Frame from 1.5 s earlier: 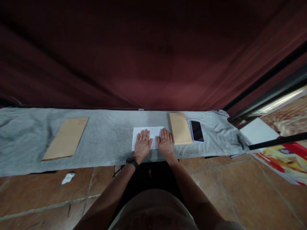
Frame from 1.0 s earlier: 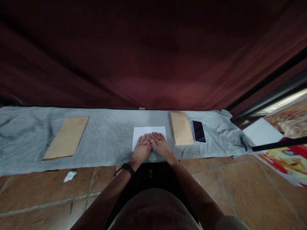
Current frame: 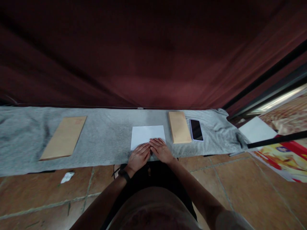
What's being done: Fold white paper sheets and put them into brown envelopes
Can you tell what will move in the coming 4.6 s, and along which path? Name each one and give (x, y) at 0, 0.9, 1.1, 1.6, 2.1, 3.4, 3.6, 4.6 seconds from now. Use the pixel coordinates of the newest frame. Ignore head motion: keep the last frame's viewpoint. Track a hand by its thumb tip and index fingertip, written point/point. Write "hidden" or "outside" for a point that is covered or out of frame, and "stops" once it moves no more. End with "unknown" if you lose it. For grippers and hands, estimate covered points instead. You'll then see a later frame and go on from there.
left hand: (149, 153)/(153, 149) (149, 148)/(153, 145) (149, 140)/(148, 132) (146, 136)/(144, 128) (143, 137)/(137, 129) (154, 146)/(152, 137) (154, 155)/(152, 144) (153, 159)/(152, 149)
right hand: (151, 148)/(148, 143) (153, 137)/(153, 130) (153, 137)/(153, 130) (150, 135)/(152, 128) (154, 135)/(159, 128) (158, 135)/(159, 129) (158, 136)/(159, 128) (148, 136)/(147, 131)

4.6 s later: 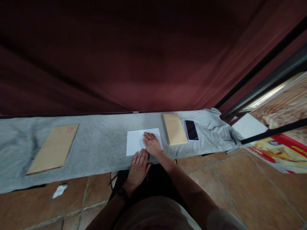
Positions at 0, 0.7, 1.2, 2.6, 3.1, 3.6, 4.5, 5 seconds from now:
left hand: (150, 163)/(149, 153) (146, 153)/(147, 148) (149, 141)/(147, 133) (142, 142)/(140, 133) (136, 144)/(132, 135) stops
right hand: (144, 140)/(142, 135) (149, 154)/(144, 149) (150, 153)/(145, 151) (149, 139)/(151, 131) (152, 139)/(154, 131) (142, 145)/(145, 136) (144, 142)/(148, 133) (148, 141)/(151, 132)

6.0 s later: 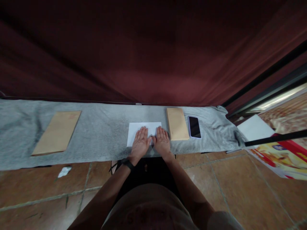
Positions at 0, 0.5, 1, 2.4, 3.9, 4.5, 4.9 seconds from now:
left hand: (150, 138)/(147, 129) (152, 134)/(149, 126) (149, 132)/(145, 124) (146, 149)/(147, 140) (146, 149)/(147, 140) (146, 149)/(148, 140) (150, 143)/(150, 134)
right hand: (154, 137)/(158, 128) (154, 137)/(158, 128) (154, 137)/(158, 128) (146, 140)/(145, 132) (146, 141)/(146, 133) (151, 143)/(154, 133) (153, 144)/(156, 134)

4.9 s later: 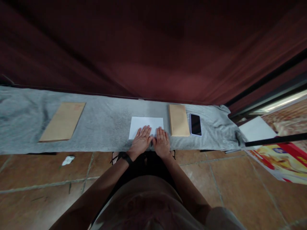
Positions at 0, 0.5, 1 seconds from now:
left hand: (151, 137)/(151, 129) (157, 128)/(158, 121) (160, 133)/(163, 126)
right hand: (154, 138)/(157, 129) (155, 143)/(158, 134) (159, 147)/(160, 138)

